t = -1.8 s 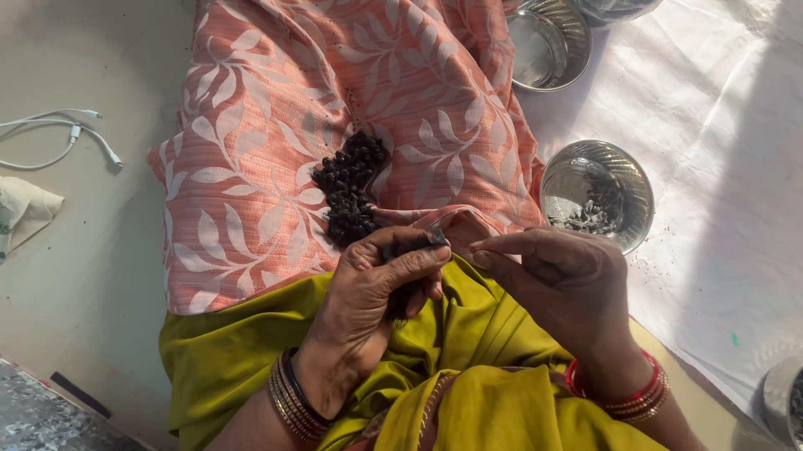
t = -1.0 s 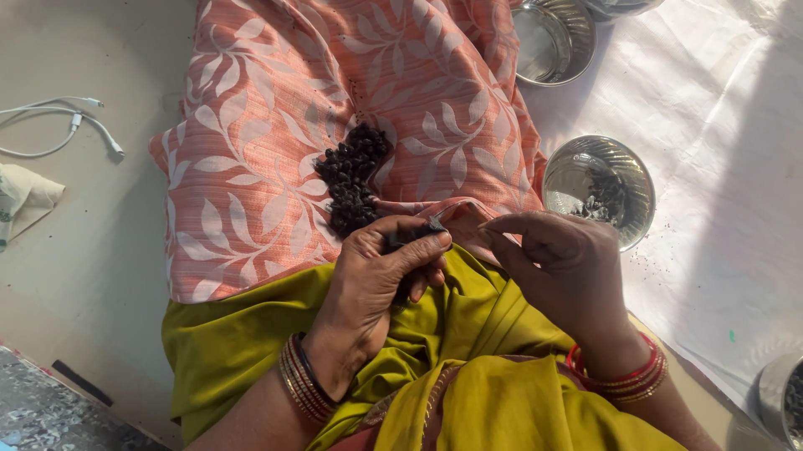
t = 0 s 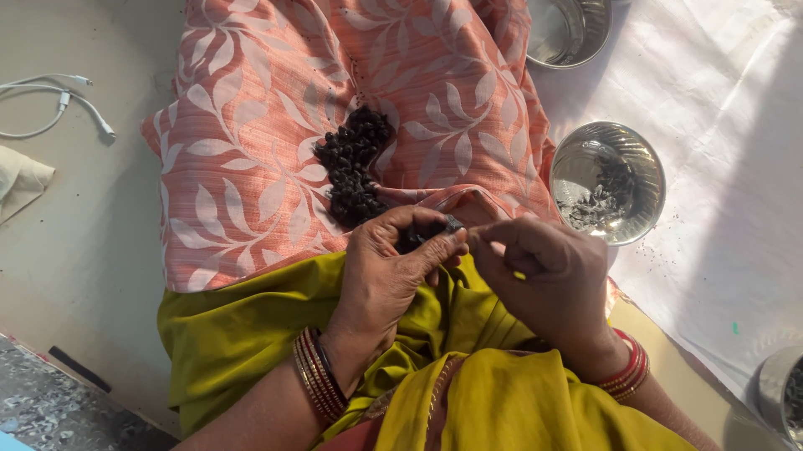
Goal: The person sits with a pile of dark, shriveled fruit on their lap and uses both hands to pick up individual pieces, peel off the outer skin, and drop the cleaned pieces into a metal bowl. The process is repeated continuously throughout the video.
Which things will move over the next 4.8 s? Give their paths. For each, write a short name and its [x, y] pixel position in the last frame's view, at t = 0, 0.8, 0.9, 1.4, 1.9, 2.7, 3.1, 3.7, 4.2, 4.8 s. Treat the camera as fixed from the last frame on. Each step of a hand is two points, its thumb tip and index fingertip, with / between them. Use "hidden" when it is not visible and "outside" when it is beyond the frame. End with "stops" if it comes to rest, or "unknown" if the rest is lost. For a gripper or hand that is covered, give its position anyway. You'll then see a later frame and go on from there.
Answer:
handful of dark shriveled fruit: [422, 241] [435, 256] [437, 257] [428, 257] [418, 253] [408, 251] [407, 254] [414, 257] [414, 250] [409, 251]
left hand: [459, 237]/[458, 230] [464, 262]/[466, 242] [466, 264]/[470, 250] [465, 261]/[468, 248] [457, 244]/[452, 233] [431, 224]/[435, 221] [451, 248]/[449, 233] [458, 246]/[455, 236] [456, 243]/[449, 234] [439, 236]/[441, 227]
right hand: [479, 240]/[491, 240] [485, 245]/[483, 252] [489, 240]/[489, 245] [502, 264]/[497, 276] [707, 280]/[591, 232] [586, 208]/[507, 217] [709, 218]/[681, 236] [586, 240]/[484, 217] [573, 297]/[456, 214] [608, 204]/[607, 217]

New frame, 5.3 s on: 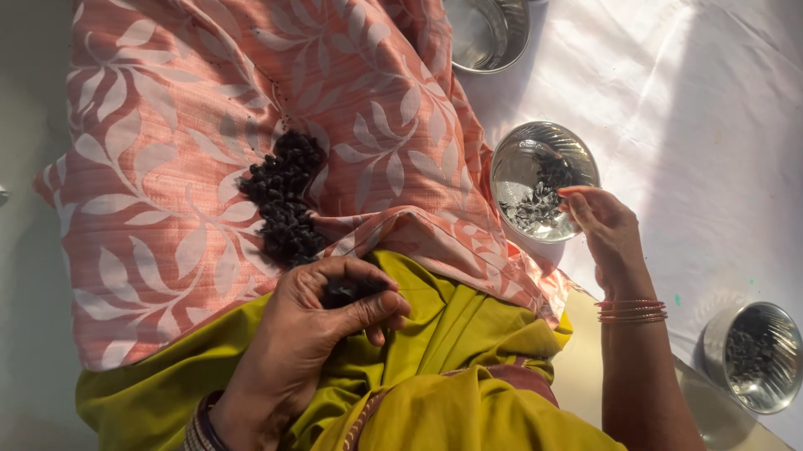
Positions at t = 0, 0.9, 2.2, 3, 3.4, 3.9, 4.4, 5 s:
handful of dark shriveled fruit: [349, 293] [341, 291] [343, 283] [335, 288] [341, 289] [349, 286] [339, 276] [350, 276]
left hand: [393, 302]/[392, 291] [385, 286]/[381, 273] [380, 281]/[383, 276] [375, 280]/[367, 279] [382, 279]/[385, 276] [393, 287]/[398, 278] [389, 272]/[383, 252] [384, 274]/[384, 259]
right hand: [575, 204]/[563, 199] [553, 230]/[414, 193] [560, 194]/[553, 184] [552, 176]/[555, 174] [557, 180]/[555, 171] [421, 285]/[414, 277] [416, 253]/[403, 256] [433, 227]/[404, 226]

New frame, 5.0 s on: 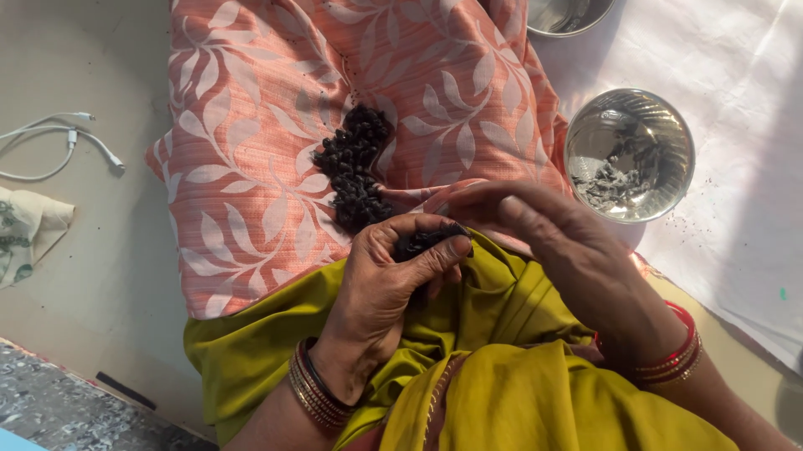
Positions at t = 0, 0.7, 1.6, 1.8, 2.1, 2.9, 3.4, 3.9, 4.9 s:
handful of dark shriveled fruit: [422, 246] [417, 254] [420, 257] [427, 258] [434, 265] [414, 260] [419, 264] [420, 263] [407, 265]
left hand: [457, 245]/[456, 231] [444, 239]/[446, 228] [452, 245]/[448, 234] [459, 258]/[458, 251] [468, 265]/[477, 262] [457, 261]/[449, 243] [464, 270]/[469, 251] [461, 266]/[460, 245] [433, 253]/[444, 222]
right hand: [513, 196]/[479, 196] [472, 267]/[491, 275] [469, 267]/[486, 272] [475, 257]/[481, 271] [484, 241]/[487, 249] [563, 238]/[515, 228] [575, 286]/[471, 194] [546, 302]/[479, 176] [516, 312]/[455, 264]

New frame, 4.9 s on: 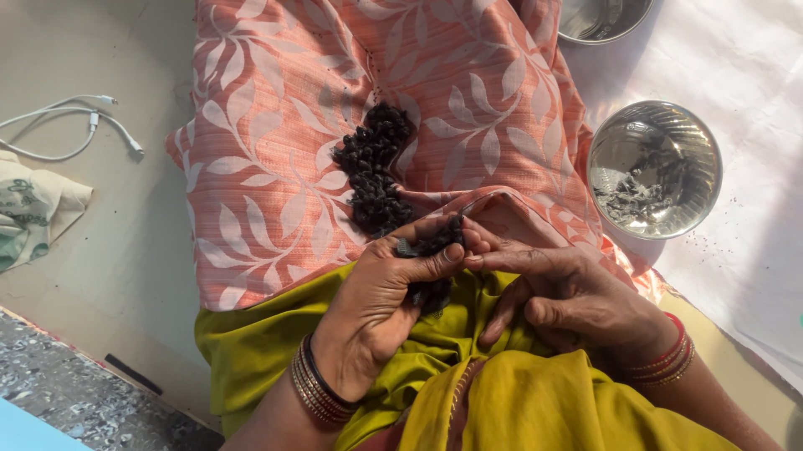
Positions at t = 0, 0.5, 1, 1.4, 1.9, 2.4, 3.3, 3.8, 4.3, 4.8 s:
left hand: [455, 247]/[467, 217] [454, 241]/[458, 230] [472, 256]/[463, 237] [469, 256]/[467, 240] [468, 248]/[465, 232] [449, 232]/[459, 214] [457, 244]/[451, 229] [463, 244]/[453, 230] [470, 247]/[469, 231] [454, 230]/[463, 215]
right hand: [537, 310]/[475, 261] [726, 179]/[676, 184] [560, 242]/[522, 208] [590, 190]/[509, 206] [591, 306]/[484, 198] [530, 287]/[475, 226] [550, 283]/[506, 250] [716, 228]/[593, 237] [598, 239]/[495, 162] [525, 301]/[475, 242]

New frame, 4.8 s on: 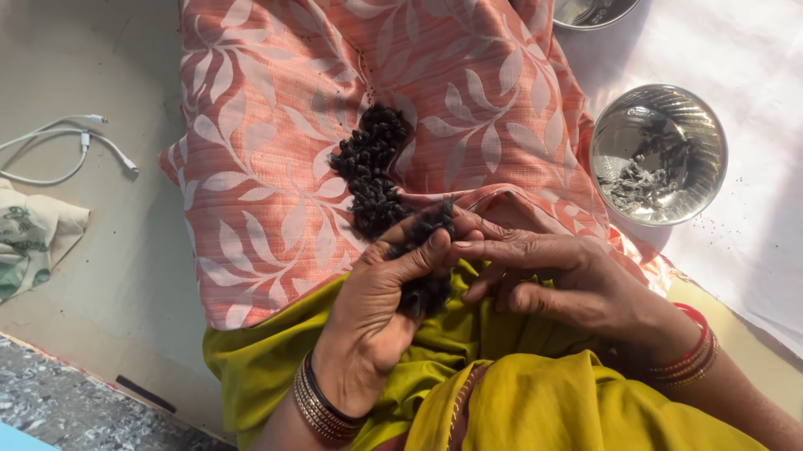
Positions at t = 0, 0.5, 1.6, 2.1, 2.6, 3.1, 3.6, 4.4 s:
handful of dark shriveled fruit: [425, 258] [418, 273] [424, 266] [443, 269] [443, 270] [418, 262] [439, 261] [429, 259]
left hand: [440, 236]/[448, 219] [448, 256]/[453, 244] [463, 270]/[460, 261] [485, 279]/[487, 257] [484, 276]/[488, 260] [458, 246]/[457, 234] [477, 264]/[477, 247] [461, 255]/[457, 234]
right hand: [513, 307]/[462, 247] [633, 169]/[627, 182] [626, 157]/[630, 150] [503, 274]/[506, 274] [526, 255]/[507, 247] [517, 257]/[510, 253] [507, 246]/[509, 251] [485, 287]/[489, 281]

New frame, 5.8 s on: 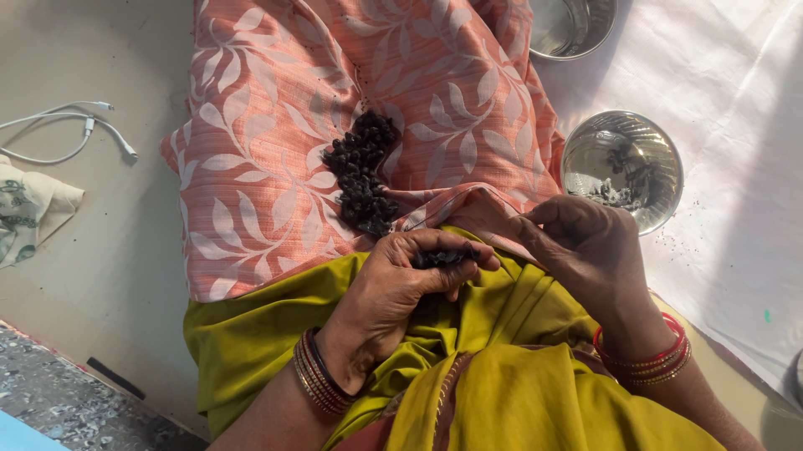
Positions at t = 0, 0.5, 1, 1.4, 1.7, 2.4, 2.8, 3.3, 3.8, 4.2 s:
handful of dark shriveled fruit: [439, 259] [426, 260] [416, 259] [413, 253] [418, 256] [416, 257] [413, 256] [415, 260] [422, 257] [425, 260]
left hand: [472, 264]/[483, 252] [465, 252]/[459, 233] [453, 244]/[455, 231] [445, 233]/[443, 222] [454, 239]/[451, 226] [440, 230]/[440, 218] [435, 227]/[436, 213] [441, 232]/[440, 220] [455, 232]/[454, 225] [459, 238]/[464, 232]
right hand: [522, 225]/[532, 229] [539, 242]/[512, 214] [580, 289]/[523, 282] [514, 292]/[470, 242] [625, 201]/[517, 220] [514, 319]/[451, 222] [587, 207]/[494, 211] [616, 180]/[568, 171] [616, 186]/[517, 184] [590, 257]/[491, 172]

